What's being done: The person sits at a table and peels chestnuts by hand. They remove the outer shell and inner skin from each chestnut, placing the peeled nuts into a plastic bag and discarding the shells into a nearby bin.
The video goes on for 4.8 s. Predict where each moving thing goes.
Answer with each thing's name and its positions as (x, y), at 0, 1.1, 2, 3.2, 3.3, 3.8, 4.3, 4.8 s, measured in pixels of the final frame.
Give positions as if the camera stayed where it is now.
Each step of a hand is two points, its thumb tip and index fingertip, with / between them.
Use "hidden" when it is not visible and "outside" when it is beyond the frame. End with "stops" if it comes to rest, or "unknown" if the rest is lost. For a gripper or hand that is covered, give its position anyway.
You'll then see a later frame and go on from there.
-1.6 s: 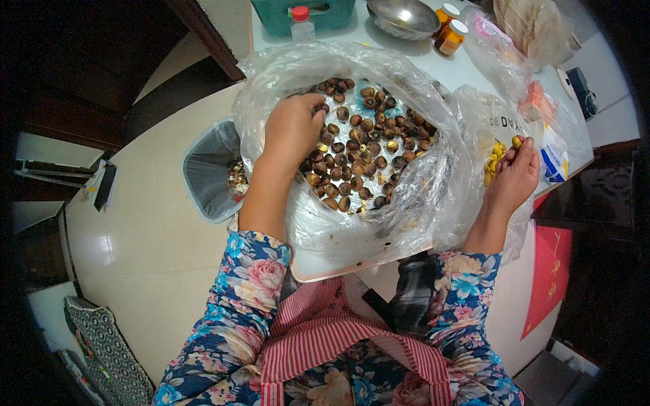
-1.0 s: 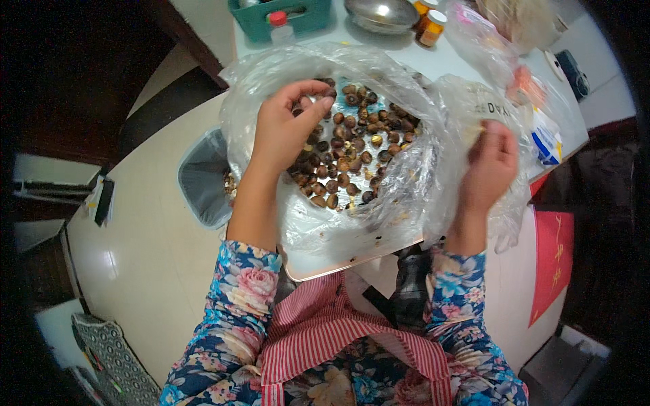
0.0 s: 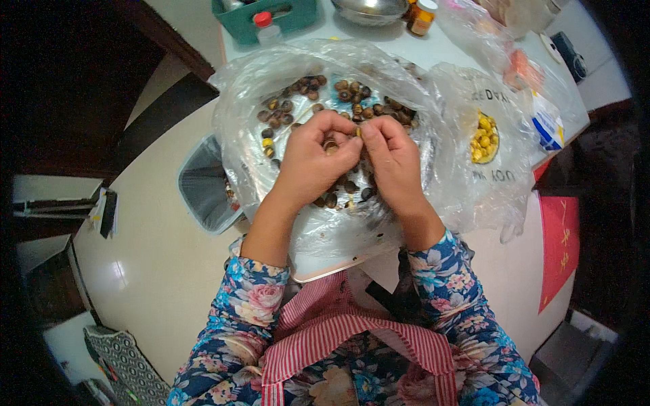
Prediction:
chestnut: (359, 132) (363, 135) (378, 127) (380, 136) (383, 132) (370, 128) (359, 128) (356, 139)
chestnut shell pieces: hidden (342, 146) hidden (332, 155) (334, 152) (338, 142) (334, 140) (339, 145)
left hand: (357, 143)/(352, 133) (365, 140)/(356, 136) (362, 131)/(364, 129) (341, 138)/(350, 137) (341, 132)/(350, 136) (368, 138)/(369, 124) (356, 134)/(353, 130) (361, 139)/(350, 134)
right hand: (365, 127)/(362, 134) (363, 132)/(370, 141) (393, 108)/(376, 138) (389, 109)/(383, 153) (393, 106)/(386, 150) (383, 113)/(362, 142) (367, 125)/(357, 147) (360, 130)/(350, 142)

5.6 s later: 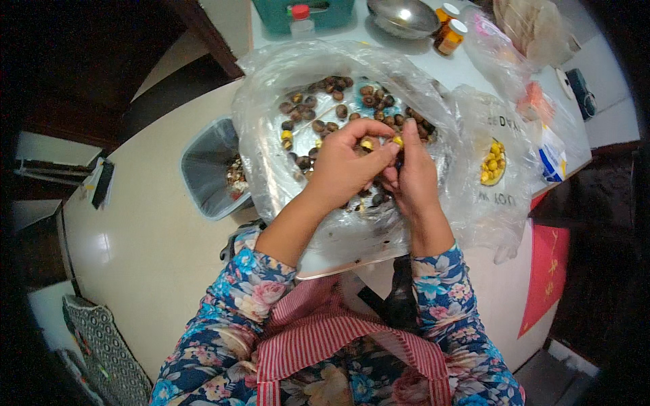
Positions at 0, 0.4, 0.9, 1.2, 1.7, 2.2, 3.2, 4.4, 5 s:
chestnut: (397, 142) (390, 144) (390, 144) (394, 145) (396, 140) (388, 138) (383, 131) (384, 126) (374, 134)
chestnut shell pieces: (366, 145) (369, 147) (363, 150) (366, 146) (365, 145) (360, 143) hidden (355, 138) (351, 144)
left hand: (396, 148)/(392, 136) (386, 155)/(386, 144) (385, 151)/(378, 149) (387, 146)/(387, 141) (392, 146)/(385, 141) (384, 147)/(376, 140) (383, 142)/(375, 140) (383, 139)/(381, 131) (373, 141)/(373, 131)
right hand: (412, 122)/(386, 154) (398, 131)/(383, 157) (403, 128)/(388, 163) (406, 125)/(390, 155) (408, 122)/(390, 149) (394, 133)/(383, 149) (390, 125)/(381, 142) (395, 125)/(371, 137) (381, 131)/(362, 138)

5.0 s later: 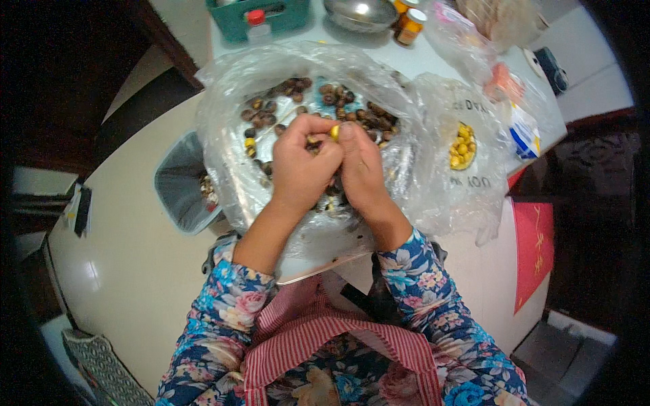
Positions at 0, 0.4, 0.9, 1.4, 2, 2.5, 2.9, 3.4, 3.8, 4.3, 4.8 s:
chestnut: (335, 132) (336, 142) (409, 136) (464, 134) hidden hidden hidden hidden hidden hidden hidden
yellow chestnut kernel: hidden hidden hidden hidden (267, 132) (260, 128) (237, 124) (218, 139) (127, 288) hidden hidden
left hand: (335, 139)/(334, 129) (335, 142)/(333, 135) (322, 127)/(325, 119) (222, 109)/(231, 121) (268, 139)/(259, 135) (262, 136)/(258, 134) (236, 135)/(236, 126) (210, 157)/(209, 138) (120, 170)/(128, 160) (124, 171)/(131, 164) (132, 165)/(140, 162)
right hand: (341, 128)/(324, 137) (342, 134)/(329, 151) (344, 127)/(332, 140) (483, 122)/(467, 130) (382, 144)/(381, 133) (304, 144)/(293, 129) (261, 119)/(264, 117) (231, 129)/(232, 128) (117, 277)/(123, 275) outside (110, 317)/(115, 311)

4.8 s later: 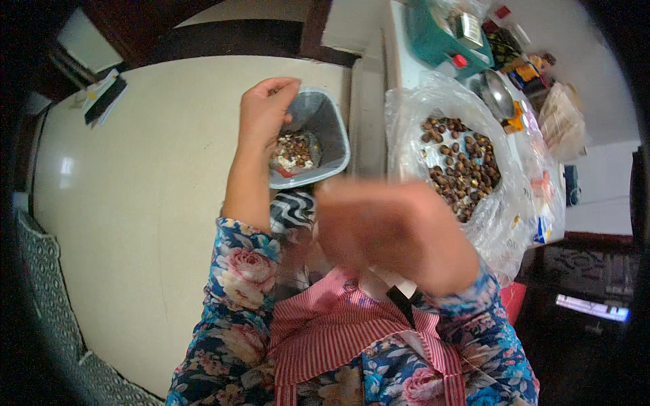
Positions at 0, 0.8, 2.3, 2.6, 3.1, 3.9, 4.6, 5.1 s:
left hand: (297, 82)/(298, 84) (341, 88)/(341, 85) (467, 254)/(469, 251) (468, 263)/(472, 260) (462, 200)/(461, 195) (455, 170)/(459, 158) (477, 159)/(471, 155) (478, 164)/(475, 160)
right hand: (340, 254)/(308, 245) (472, 157)/(472, 149) (501, 181)/(498, 181) (490, 221)/(495, 214) (505, 190)/(502, 188) (475, 189)/(475, 185) (477, 176)/(473, 166) (486, 171)/(477, 165)

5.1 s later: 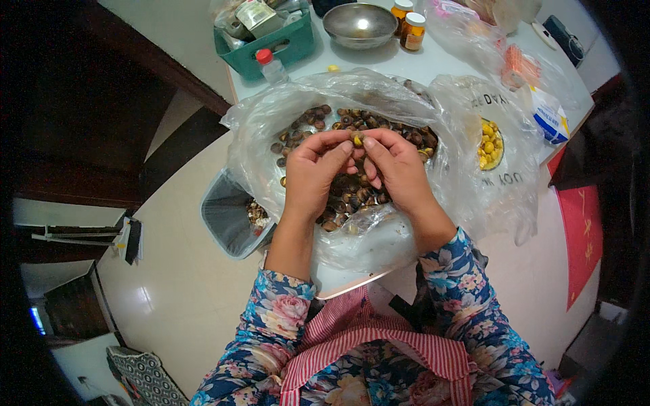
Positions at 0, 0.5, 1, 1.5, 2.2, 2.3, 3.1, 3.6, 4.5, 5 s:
chestnut: (357, 139) (353, 146) (351, 152) (356, 152) (348, 150) (356, 147) (372, 158) (363, 145) (370, 149) (374, 151)
left hand: (345, 144)/(348, 137) (350, 153)/(348, 146) (348, 158)/(345, 156) (350, 154)/(347, 155) (346, 153)/(347, 152) (345, 152)/(346, 150) (366, 166)/(370, 154) (360, 156)/(358, 143) (357, 151)/(361, 145) (358, 158)/(353, 145)
right hand: (368, 139)/(358, 139) (357, 149)/(350, 140) (356, 157)/(352, 144) (364, 141)/(353, 142) (360, 142)/(347, 145) (365, 139)/(352, 143) (369, 139)/(349, 137) (370, 135)/(356, 147) (369, 139)/(356, 147) (383, 124)/(356, 135)

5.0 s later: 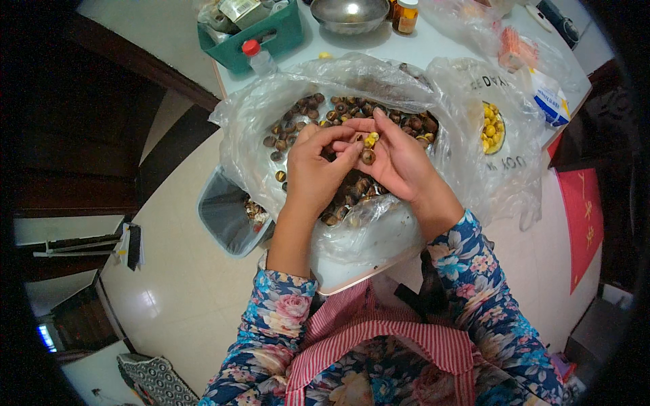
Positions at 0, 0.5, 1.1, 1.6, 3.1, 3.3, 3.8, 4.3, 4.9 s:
chestnut: (372, 139) (303, 127) (323, 151) (353, 144) (376, 136) (372, 139) (374, 144) hidden hidden
chestnut: (368, 156) (361, 149) (360, 151) (352, 157) (346, 143) (347, 143) (351, 144) (355, 145) (374, 126)
left hand: (355, 147)/(349, 134) (306, 129)/(317, 123) (312, 133)/(329, 111) (316, 137)/(323, 120) (343, 146)/(342, 140) (342, 144)/(341, 142) (344, 141)/(341, 143) (351, 146)/(348, 143) (342, 143)/(346, 141)
right hand: (380, 111)/(352, 123) (383, 109)/(353, 122) (375, 117)/(350, 126) (371, 118)/(347, 128) (350, 138)/(354, 137) (344, 143)/(351, 139) (353, 139)/(350, 135) (359, 125)/(356, 121) (381, 110)/(364, 124)

